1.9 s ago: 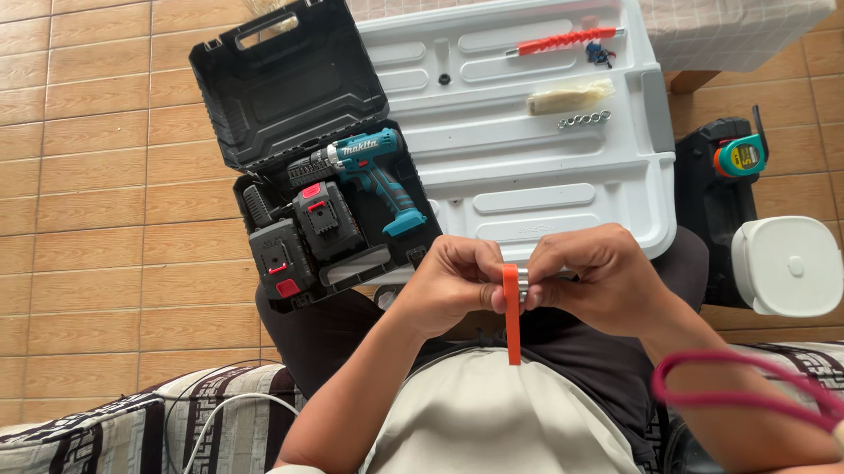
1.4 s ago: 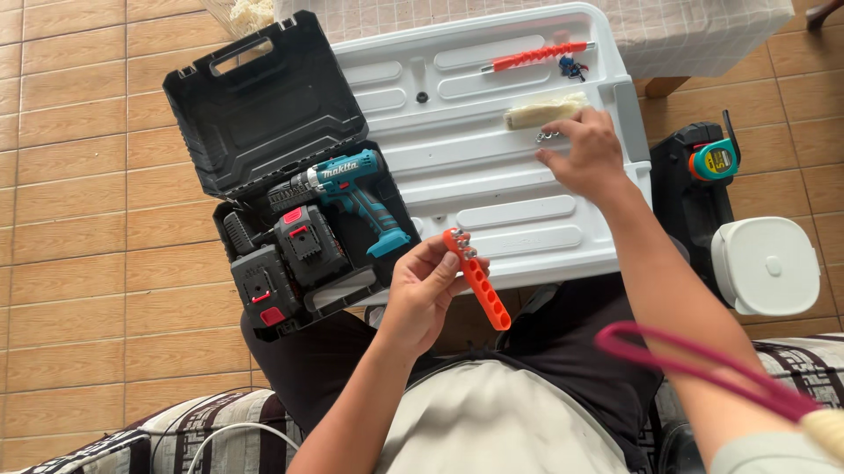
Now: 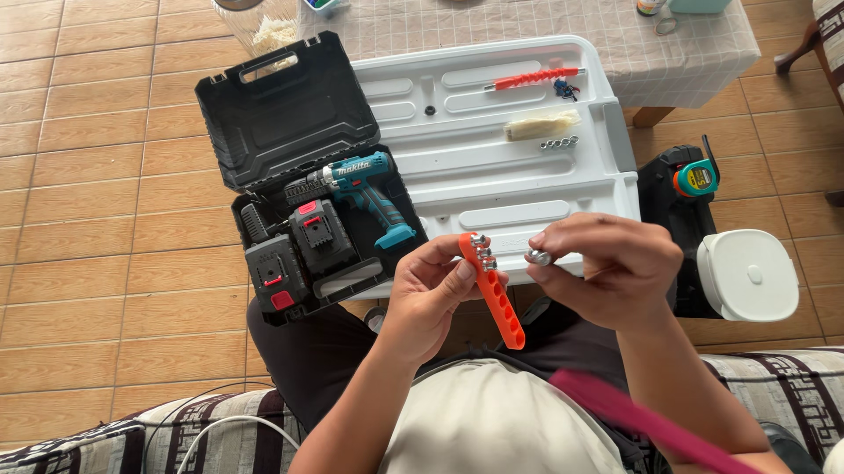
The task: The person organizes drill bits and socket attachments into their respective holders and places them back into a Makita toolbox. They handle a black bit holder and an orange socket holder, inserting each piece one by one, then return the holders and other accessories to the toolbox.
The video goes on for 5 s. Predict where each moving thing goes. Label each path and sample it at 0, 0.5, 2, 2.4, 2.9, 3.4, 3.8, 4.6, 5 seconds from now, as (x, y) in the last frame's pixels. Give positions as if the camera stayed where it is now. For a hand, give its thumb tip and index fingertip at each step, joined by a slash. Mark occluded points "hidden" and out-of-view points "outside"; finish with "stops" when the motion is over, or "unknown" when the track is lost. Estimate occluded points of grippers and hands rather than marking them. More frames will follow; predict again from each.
orange socket holder: (492, 291) (492, 293) (493, 285) (493, 291) (497, 308) (492, 266) (475, 276) (469, 284) (475, 291)
chrome socket: (538, 258) (533, 258) (499, 274) (499, 274) (503, 285) (488, 246) (470, 253) (466, 264) (471, 271)
chrome socket: (543, 145) (543, 145) (543, 145) (543, 145) (543, 145) (543, 145) (548, 142) (535, 274) (524, 277)
left hand: (466, 266)/(483, 248) (465, 269)/(484, 250) (478, 273)/(484, 242) (486, 289)/(485, 248) (490, 298)/(493, 272) (483, 255)/(482, 231) (464, 265)/(465, 243) (458, 276)/(457, 244) (461, 282)/(462, 249)
right hand: (537, 264)/(555, 245) (544, 267)/(545, 246) (510, 281)/(516, 250) (522, 295)/(518, 262) (514, 295)/(512, 285) (525, 206)/(514, 197) (546, 147)/(543, 138) (512, 273)/(528, 251) (520, 287)/(525, 263)

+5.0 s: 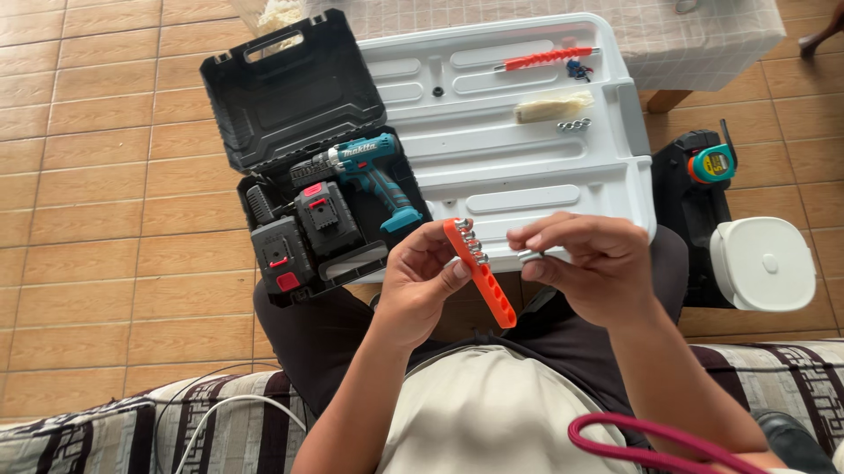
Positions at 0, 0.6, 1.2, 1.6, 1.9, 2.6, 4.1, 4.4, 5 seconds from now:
orange socket holder: (480, 274) (484, 273) (489, 268) (500, 288) (505, 293) (483, 247) (482, 274) stops
chrome socket: (476, 250) (480, 245) (490, 244) (508, 266) (515, 270) (477, 230) (476, 248) stops
chrome socket: (530, 257) (494, 263) (500, 258) (512, 279) (516, 278) (484, 226) (483, 265) stops
chrome socket: (561, 126) (561, 126) (561, 126) (561, 126) (561, 126) (561, 126) (591, 238) (572, 240) (541, 257)
left hand: (466, 265)/(468, 231) (469, 264)/(470, 226) (489, 266)/(484, 224) (494, 282)/(507, 255) (500, 284)/(511, 266) (474, 241)/(480, 227) (467, 273)/(476, 239) stops
right hand: (526, 269)/(531, 244) (506, 275)/(497, 259) (513, 272)/(512, 257) (524, 286)/(516, 270) (524, 290)/(524, 277) (559, 135)/(564, 114) (600, 248)/(590, 220) (585, 242)/(571, 222) (556, 263)/(547, 253)

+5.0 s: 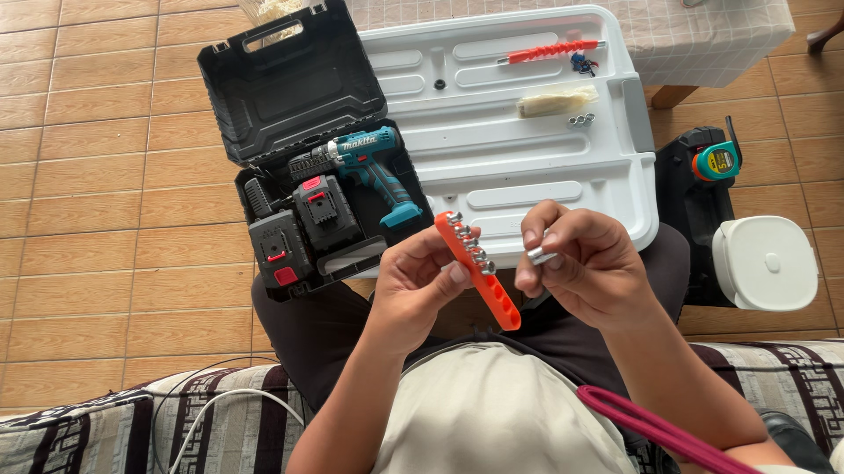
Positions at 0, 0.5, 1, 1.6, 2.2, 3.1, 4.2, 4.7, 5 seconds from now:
orange socket holder: (479, 271) (484, 267) (483, 265) (505, 272) (485, 237) (474, 244) (481, 255) (484, 250) (501, 273)
chrome socket: (472, 245) (480, 244) (483, 241) (515, 250) (480, 215) (468, 221) (476, 233) (481, 225) (506, 250)
chrome socket: (480, 255) (487, 253) (488, 252) (515, 261) (486, 224) (474, 230) (484, 242) (486, 235) (509, 261)
chrome socket: (542, 254) (502, 270) (499, 270) (517, 284) (495, 234) (484, 242) (495, 254) (495, 249) (514, 277)
chrome socket: (572, 121) (572, 121) (572, 121) (572, 121) (572, 121) (538, 228) (519, 268) (508, 261) (521, 293)
left hand: (467, 269)/(474, 234) (485, 283)/(482, 239) (487, 275)/(482, 238) (498, 281)/(507, 248) (484, 240)/(485, 216) (474, 250)/(472, 217) (479, 263)/(477, 223) (501, 278)/(481, 203) (506, 298)/(510, 235)
right hand: (557, 261)/(549, 251) (517, 280)/(516, 266) (510, 290)/(508, 270) (526, 281)/(525, 267) (571, 127)/(577, 105) (531, 233)/(557, 190) (527, 278)/(526, 257) (522, 277)/(515, 257) (535, 288)/(527, 276)

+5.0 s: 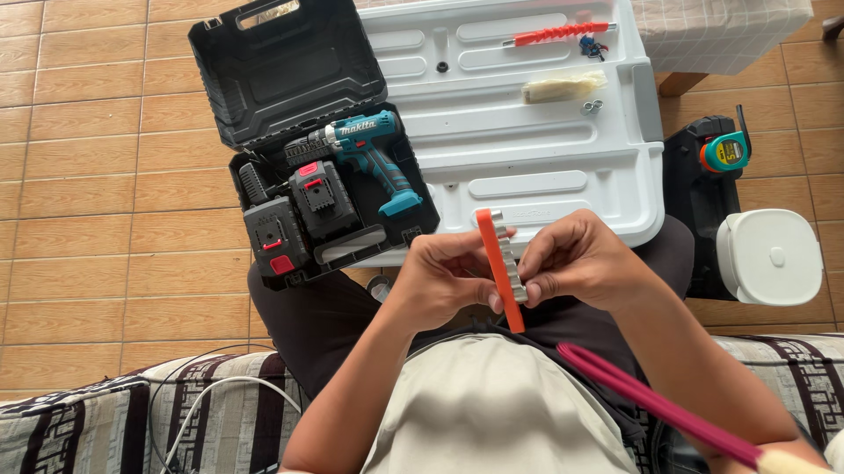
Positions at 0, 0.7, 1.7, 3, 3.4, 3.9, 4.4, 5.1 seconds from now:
orange socket holder: (500, 270) (492, 241) (463, 241) (460, 251) (461, 248) (460, 243) (462, 242) (492, 265)
chrome socket: (505, 246) (485, 216) (453, 217) (449, 227) (449, 224) (452, 218) (458, 218) (497, 238)
chrome socket: (508, 258) (491, 225) (462, 227) (459, 238) (458, 235) (461, 229) (465, 227) (501, 250)
chrome socket: (513, 275) (500, 239) (471, 238) (470, 249) (469, 245) (471, 239) (472, 238) (504, 263)
chrome socket: (520, 294) (511, 256) (485, 254) (484, 266) (485, 263) (484, 253) (483, 254) (508, 281)
chrome socket: (588, 107) (588, 107) (528, 221) (547, 258) (532, 265) (499, 271) (495, 272) (513, 301)
left hand: (504, 296)/(510, 231) (500, 265)/(498, 209) (475, 267)/(469, 207) (474, 281)/(471, 213) (476, 277)/(471, 211) (478, 272)/(465, 202) (488, 284)/(461, 196) (504, 302)/(495, 215)
right hand: (534, 286)/(527, 273) (576, 136)/(573, 121) (516, 226)/(525, 208) (557, 260)/(558, 259) (540, 273)/(543, 255) (512, 276)/(513, 269) (506, 283)/(504, 273) (527, 292)/(520, 291)

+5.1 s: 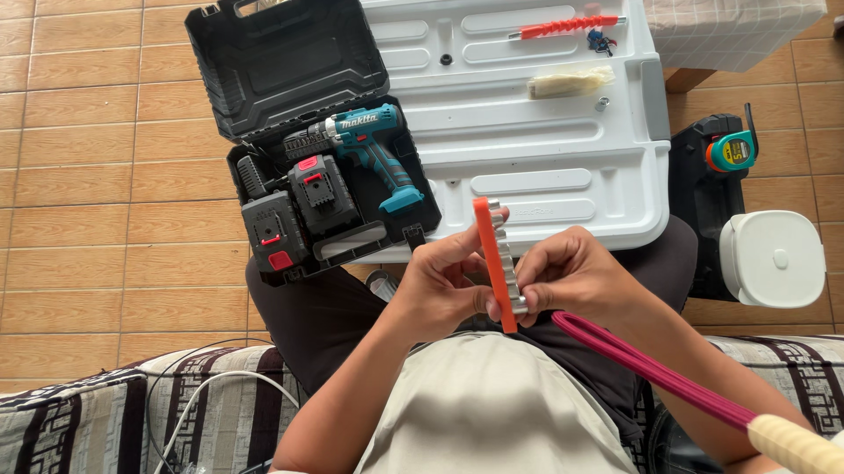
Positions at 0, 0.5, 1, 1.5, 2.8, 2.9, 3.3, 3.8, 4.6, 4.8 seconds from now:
orange socket holder: (496, 265) (498, 243) (460, 230) (448, 237) (445, 241) (445, 242) (444, 241) (446, 239) (479, 251) (491, 257)
chrome socket: (501, 237) (476, 221) (453, 206) (440, 213) (436, 215) (436, 215) (435, 215) (436, 214) (475, 226) (493, 229)
chrome socket: (505, 250) (482, 232) (461, 216) (448, 223) (444, 226) (446, 225) (444, 225) (445, 226) (482, 238) (497, 242)
chrome socket: (508, 263) (487, 244) (468, 226) (457, 234) (454, 237) (455, 236) (454, 236) (456, 237) (490, 251) (502, 257)
chrome socket: (512, 282) (493, 258) (476, 237) (466, 246) (463, 248) (464, 248) (463, 248) (466, 248) (498, 266) (507, 274)
chrome socket: (518, 304) (502, 277) (488, 253) (480, 262) (478, 267) (479, 267) (477, 267) (478, 260) (507, 282) (513, 291)
chrome socket: (604, 101) (604, 101) (603, 121) (589, 263) (538, 273) (527, 274) (513, 280) (506, 285) (517, 303) (516, 315)
left hand: (507, 303)/(500, 214) (512, 280)/(497, 201) (485, 266)/(460, 188) (474, 278)/(451, 196) (471, 285)/(446, 198) (472, 284)/(446, 195) (470, 284)/(445, 195) (484, 293)/(439, 189) (500, 307)/(475, 202) (504, 303)/(486, 206)
right hand: (531, 293)/(523, 291) (535, 220)/(529, 218) (581, 124)/(581, 112) (573, 252)/(600, 218) (549, 276)/(546, 267) (532, 278)/(531, 265) (522, 281)/(525, 245) (510, 288)/(510, 267) (526, 299)/(515, 282) (528, 299)/(515, 279)

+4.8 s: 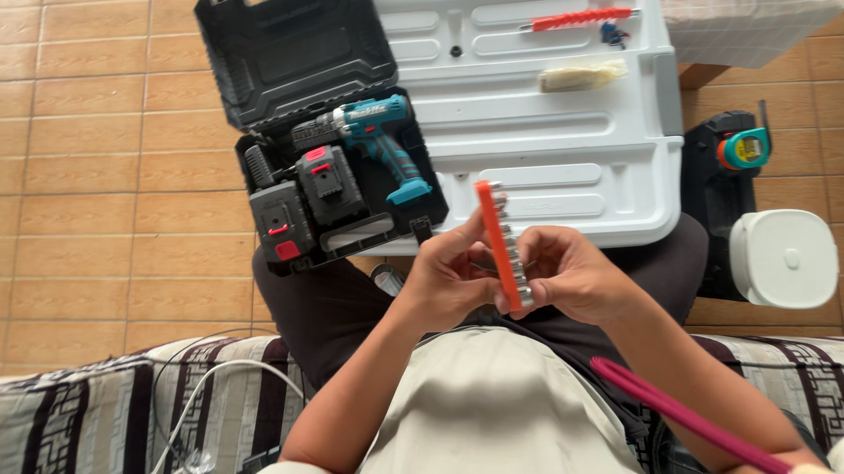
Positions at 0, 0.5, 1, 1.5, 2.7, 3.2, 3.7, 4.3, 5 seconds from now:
orange socket holder: (500, 246) (498, 238) (425, 211) (359, 155) (435, 212) (443, 216) (375, 155) (353, 162) (358, 180)
chrome socket: (502, 219) (498, 213) (409, 203) hidden (416, 216) (425, 224) hidden hidden hidden
chrome socket: (506, 232) (503, 225) (420, 205) hidden (430, 214) (439, 222) hidden hidden hidden
chrome socket: (510, 246) (508, 237) (431, 206) hidden (445, 210) (453, 220) hidden hidden hidden
chrome socket: (516, 263) (513, 249) (441, 208) hidden (459, 206) (467, 218) hidden hidden hidden
chrome socket: (521, 280) (518, 266) (453, 210) hidden (473, 204) (482, 215) hidden hidden hidden
chrome socket: (526, 298) (525, 284) (467, 212) hidden (493, 201) (503, 212) hidden hidden hidden
left hand: (512, 292)/(496, 196) (515, 278)/(513, 244) (399, 211)/(388, 179) (333, 124)/(342, 112) (371, 232)/(374, 218) (381, 236)/(379, 215) (343, 119)/(349, 113) (342, 133)/(351, 128) (341, 147)/(336, 136)
right hand: (536, 287)/(523, 268) (533, 276)/(526, 267) (478, 221)/(474, 209) (378, 198)/(381, 187) (507, 217)/(504, 201) (505, 212)/(501, 189) (394, 196)/(402, 169) (356, 195)/(355, 189) (437, 178)/(437, 160)

